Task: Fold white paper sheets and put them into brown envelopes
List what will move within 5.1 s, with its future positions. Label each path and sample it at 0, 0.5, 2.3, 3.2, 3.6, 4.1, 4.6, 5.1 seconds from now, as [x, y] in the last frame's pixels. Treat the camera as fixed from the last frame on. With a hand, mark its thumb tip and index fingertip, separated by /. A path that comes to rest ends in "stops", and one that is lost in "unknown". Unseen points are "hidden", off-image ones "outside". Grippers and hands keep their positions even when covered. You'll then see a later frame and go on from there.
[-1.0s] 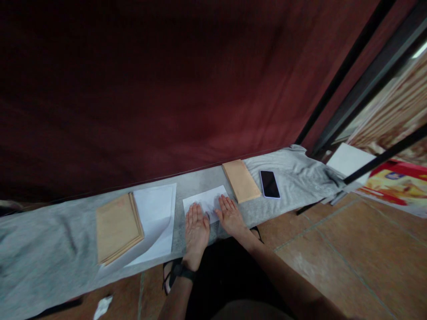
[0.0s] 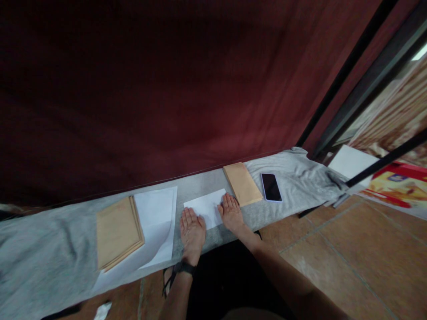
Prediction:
folded white paper sheet: [208, 211] [208, 209] [204, 213] [214, 222] [212, 218] [210, 215] [210, 210] [209, 209]
left hand: [198, 219]/[189, 209] [208, 213]/[206, 202] [191, 231]/[185, 223] [195, 249]/[203, 232] [195, 248]/[209, 231] [196, 228]/[197, 228] [195, 214]/[195, 216] [195, 210]/[192, 212]
right hand: [220, 207]/[224, 196] [209, 207]/[207, 199] [211, 239]/[207, 220] [236, 233]/[223, 232] [237, 227]/[223, 224] [228, 218]/[228, 223] [225, 208]/[227, 209] unknown

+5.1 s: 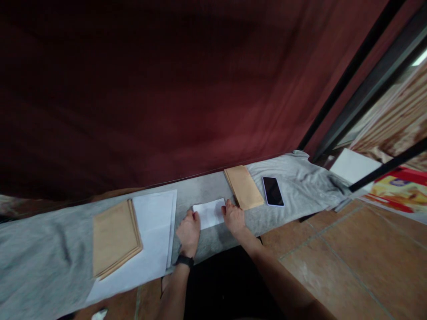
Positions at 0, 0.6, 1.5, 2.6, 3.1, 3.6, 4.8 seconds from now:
left hand: [196, 214]/[193, 217] [196, 215]/[192, 216] [204, 223]/[196, 212] [200, 224]/[193, 215] [199, 213]/[198, 206] unknown

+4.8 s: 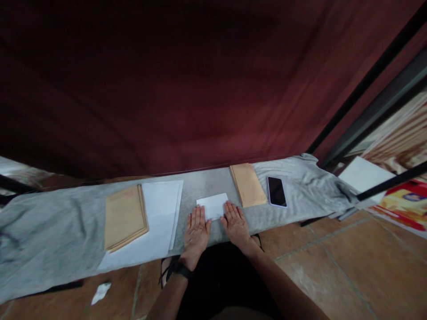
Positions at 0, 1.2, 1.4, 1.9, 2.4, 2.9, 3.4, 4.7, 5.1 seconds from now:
left hand: [208, 222]/[203, 209] [212, 215]/[210, 203] [213, 211]/[211, 200] [213, 212]/[206, 200] [208, 212]/[201, 201] [208, 211]/[201, 200] [217, 233]/[216, 217] [215, 236]/[207, 219] [218, 232]/[211, 217]
right hand: [223, 218]/[225, 205] [213, 213]/[211, 201] [213, 212]/[211, 200] [215, 209]/[214, 198] [222, 206]/[225, 195] [217, 227]/[215, 214] [218, 226]/[215, 213] [225, 226]/[221, 214] [221, 226]/[217, 215]

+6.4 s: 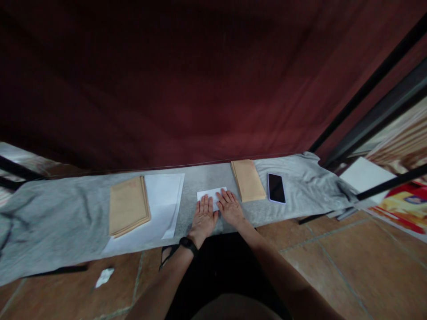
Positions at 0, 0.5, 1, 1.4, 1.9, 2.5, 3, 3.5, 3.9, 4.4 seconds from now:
folded white paper sheet: [212, 199] [213, 197] [212, 198] [213, 199] [212, 199] [211, 200] [220, 195] [216, 204] stops
left hand: [215, 212]/[211, 199] [213, 205]/[209, 193] [210, 205]/[209, 193] [206, 206]/[200, 195] unknown
right hand: [219, 204]/[217, 194] [218, 202]/[217, 192] [213, 204]/[212, 194] [217, 206]/[219, 194] [217, 206]/[219, 194] [215, 213]/[213, 198] [225, 199]/[220, 197] [232, 207]/[230, 197] [219, 216]/[217, 205] [222, 222]/[217, 207]

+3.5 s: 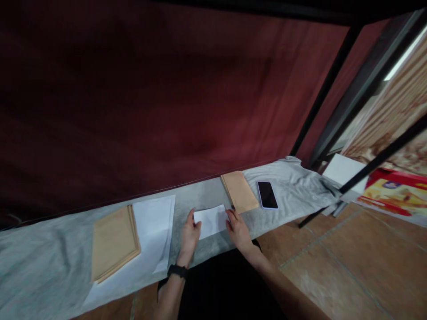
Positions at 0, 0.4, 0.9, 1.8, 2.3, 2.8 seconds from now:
left hand: [201, 223]/[195, 211] [209, 224]/[205, 212] [226, 241]/[218, 220] [220, 246]/[218, 228] [203, 235]/[197, 224] [203, 225]/[196, 215]
right hand: [227, 222]/[224, 212] [216, 234]/[212, 222] [219, 240]/[212, 225] [221, 237]/[218, 223] [220, 235]/[221, 219] [218, 230]/[215, 218]

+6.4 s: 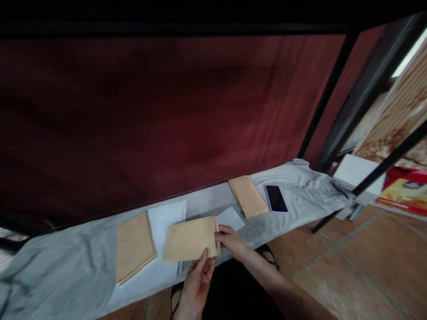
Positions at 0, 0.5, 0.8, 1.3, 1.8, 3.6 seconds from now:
brown envelope: [191, 239] [209, 245] [208, 244] [212, 246] [219, 249] [230, 247]
right hand: [211, 235]/[210, 238] [223, 242]/[222, 243] [225, 238]/[227, 242] [230, 233]/[230, 235] [244, 239]/[240, 241] [259, 243]/[254, 240]

